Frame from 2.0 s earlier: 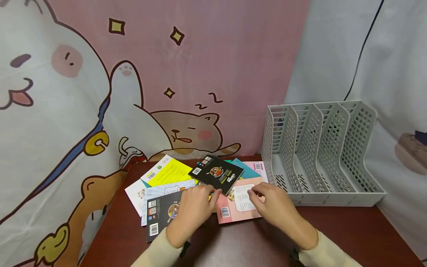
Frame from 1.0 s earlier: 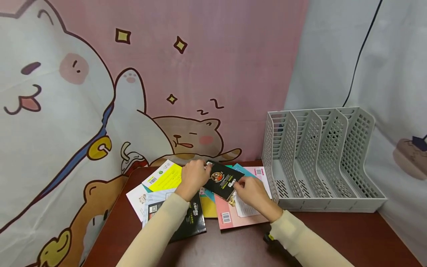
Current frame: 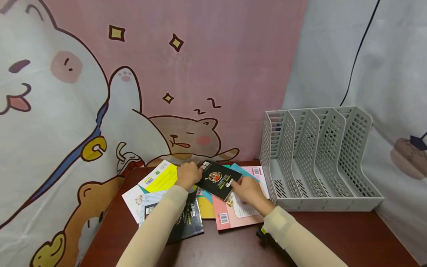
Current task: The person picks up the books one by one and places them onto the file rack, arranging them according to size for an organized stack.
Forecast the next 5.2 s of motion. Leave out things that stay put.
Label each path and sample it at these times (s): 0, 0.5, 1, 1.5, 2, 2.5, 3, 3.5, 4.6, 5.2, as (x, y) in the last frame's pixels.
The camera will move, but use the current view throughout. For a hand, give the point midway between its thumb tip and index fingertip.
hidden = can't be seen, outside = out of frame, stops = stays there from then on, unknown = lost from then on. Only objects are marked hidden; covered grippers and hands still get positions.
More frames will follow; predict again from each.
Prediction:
black book with round emblem: (217, 179) (217, 178) (216, 175) (231, 171) (237, 180) (237, 185) (234, 197) (234, 190) (243, 181) (284, 162)
left hand: (200, 169) (201, 169) (198, 165) (210, 165) (219, 180) (216, 175) (231, 185) (229, 178) (236, 173) (251, 186)
right hand: (237, 186) (239, 186) (238, 186) (254, 170) (261, 173) (257, 173) (248, 175) (257, 171) (252, 165) (296, 150)

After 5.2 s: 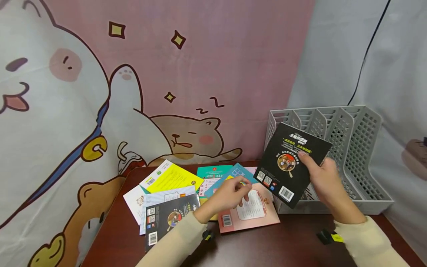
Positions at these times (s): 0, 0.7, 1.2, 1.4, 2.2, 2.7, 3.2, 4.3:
black book with round emblem: (291, 164) (314, 150) (290, 150) (284, 152) (281, 154) (279, 156) stops
left hand: (255, 188) (283, 185) (283, 188) (283, 189) (284, 190) (285, 190) (285, 191) (259, 180)
right hand: (302, 151) (324, 143) (298, 145) (291, 145) (282, 149) (278, 152) (277, 157) (275, 171)

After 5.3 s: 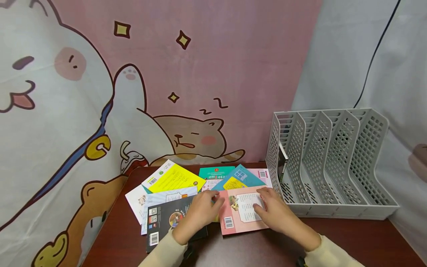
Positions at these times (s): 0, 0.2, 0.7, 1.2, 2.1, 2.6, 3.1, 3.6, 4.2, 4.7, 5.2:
pink book with white panel: (247, 210) (248, 210) (249, 208) (245, 197) (240, 177) (247, 177) (250, 191) (245, 192) (247, 176) (251, 178) (252, 178)
left hand: (225, 198) (224, 200) (224, 195) (223, 183) (216, 167) (220, 168) (233, 183) (237, 183) (236, 169) (238, 170) (241, 174)
right hand: (258, 199) (258, 202) (257, 200) (258, 192) (264, 170) (266, 167) (258, 169) (259, 171) (263, 164) (259, 161) (263, 161)

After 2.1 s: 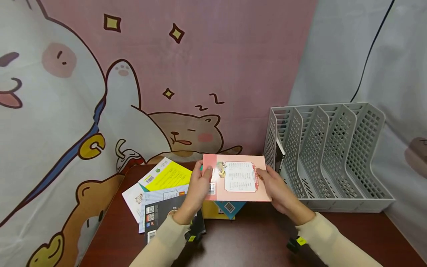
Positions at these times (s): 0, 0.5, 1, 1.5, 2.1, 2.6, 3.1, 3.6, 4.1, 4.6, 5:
pink book with white panel: (236, 178) (241, 178) (243, 191) (241, 191) (244, 172) (246, 174) (248, 175) (264, 172) (291, 171) (312, 171) (323, 169)
left hand: (213, 164) (217, 165) (230, 180) (235, 180) (233, 166) (235, 167) (238, 171) (243, 185) (255, 193) (278, 196) (283, 190)
right hand: (261, 167) (263, 164) (256, 165) (256, 167) (260, 161) (257, 158) (261, 158) (275, 157) (304, 159) (322, 160) (334, 160)

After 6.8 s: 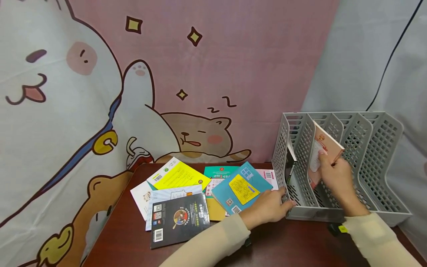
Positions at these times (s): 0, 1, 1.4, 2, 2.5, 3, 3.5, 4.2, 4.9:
left hand: (294, 196) (295, 196) (295, 196) (291, 192) (270, 184) (246, 176) (234, 176) (227, 185) (225, 190)
right hand: (326, 156) (311, 162) (310, 165) (329, 152) (299, 168) (273, 175) (257, 173) (260, 176) (263, 177)

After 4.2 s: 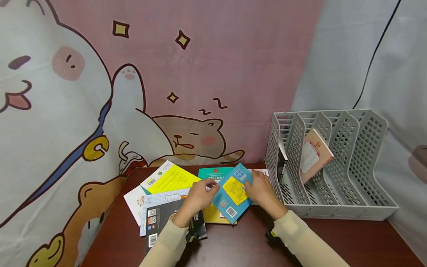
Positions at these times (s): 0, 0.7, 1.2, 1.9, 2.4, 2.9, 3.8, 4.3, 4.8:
blue book with yellow panel: (235, 193) (236, 194) (239, 194) (245, 180) (244, 193) (243, 182) (246, 175) (253, 176) (272, 174)
left hand: (221, 186) (219, 191) (221, 189) (224, 171) (239, 182) (234, 172) (236, 167) (243, 173) (246, 188)
right hand: (253, 176) (257, 177) (257, 173) (266, 159) (259, 166) (267, 153) (254, 157) (259, 161) (280, 159)

